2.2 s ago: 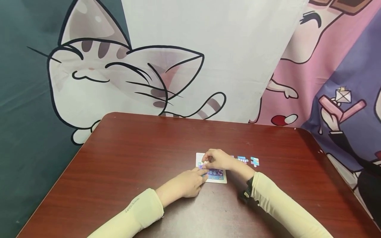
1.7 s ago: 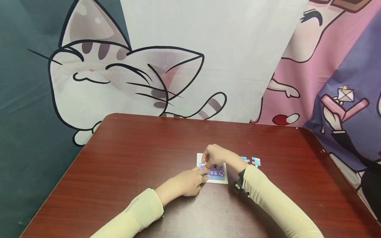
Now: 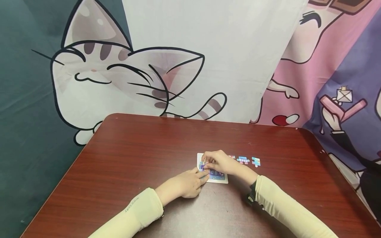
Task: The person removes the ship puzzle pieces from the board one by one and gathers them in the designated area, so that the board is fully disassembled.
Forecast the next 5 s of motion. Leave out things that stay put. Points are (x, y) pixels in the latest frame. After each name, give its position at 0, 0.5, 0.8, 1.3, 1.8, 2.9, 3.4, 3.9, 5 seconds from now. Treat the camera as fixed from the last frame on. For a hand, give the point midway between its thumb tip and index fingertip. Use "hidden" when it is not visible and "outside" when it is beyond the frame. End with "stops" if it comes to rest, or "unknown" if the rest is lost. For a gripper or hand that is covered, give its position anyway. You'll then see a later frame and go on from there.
blue-purple edge puzzle piece: (203, 165) (207, 161) (213, 160) (223, 163) (232, 166) (235, 169) stops
right hand: (203, 165) (209, 160) (214, 160) (224, 163) (232, 166) (235, 169) stops

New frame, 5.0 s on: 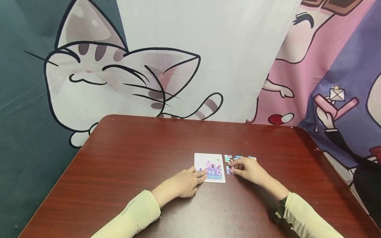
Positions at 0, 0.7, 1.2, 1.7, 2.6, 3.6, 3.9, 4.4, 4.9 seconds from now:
left hand: (202, 184) (202, 184) (203, 183) (203, 184) (204, 183) (214, 183) stops
right hand: (231, 171) (233, 167) (224, 163) (214, 161) (207, 166) stops

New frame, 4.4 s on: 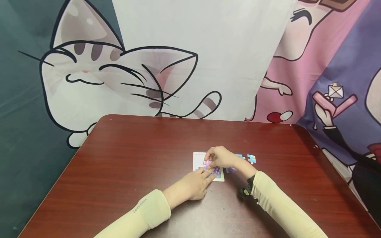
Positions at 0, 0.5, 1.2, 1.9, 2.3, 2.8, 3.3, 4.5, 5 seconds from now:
pink-purple center puzzle piece: (208, 164) (209, 162) (210, 159) (217, 163) (227, 164) (235, 164) (241, 166) (244, 170) (243, 170)
left hand: (212, 184) (212, 185) (211, 184) (211, 181) (211, 181) (209, 181) (205, 182) stops
right hand: (207, 165) (206, 164) (208, 159) (216, 158) (224, 159) (232, 160) (238, 162) (243, 166) (243, 166)

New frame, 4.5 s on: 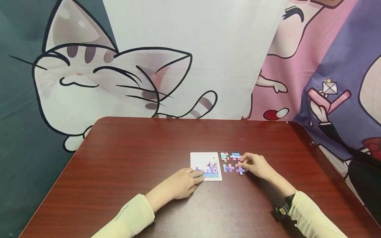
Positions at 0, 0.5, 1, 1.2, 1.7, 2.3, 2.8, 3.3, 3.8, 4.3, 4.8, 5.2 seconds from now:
right hand: (240, 165) (240, 165) (241, 165) (241, 163) (227, 159) (212, 162) (211, 166) (213, 167) (213, 166) (212, 166) (212, 164) (216, 162)

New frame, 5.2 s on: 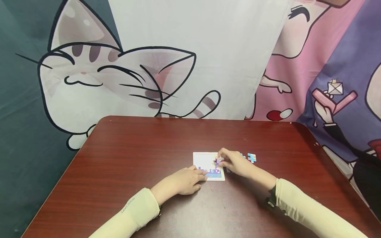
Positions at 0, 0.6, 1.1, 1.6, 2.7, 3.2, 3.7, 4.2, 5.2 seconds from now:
purple-pink edge puzzle piece: (219, 161) (234, 163) (245, 165) (253, 168) stops
right hand: (219, 162) (234, 165) (245, 165) (253, 168) (256, 169) (254, 170) (255, 167) (252, 164) (225, 165)

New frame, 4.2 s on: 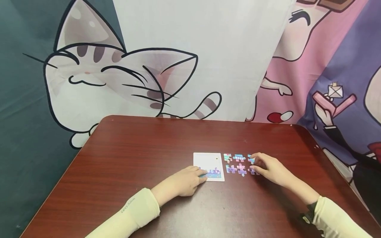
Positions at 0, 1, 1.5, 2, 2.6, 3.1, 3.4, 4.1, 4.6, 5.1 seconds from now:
left hand: (204, 181) (207, 190) (207, 192) stops
right hand: (251, 165) (225, 165) (208, 168) (200, 169) (198, 172) (199, 174) (199, 174) (199, 172) (199, 172) (199, 168)

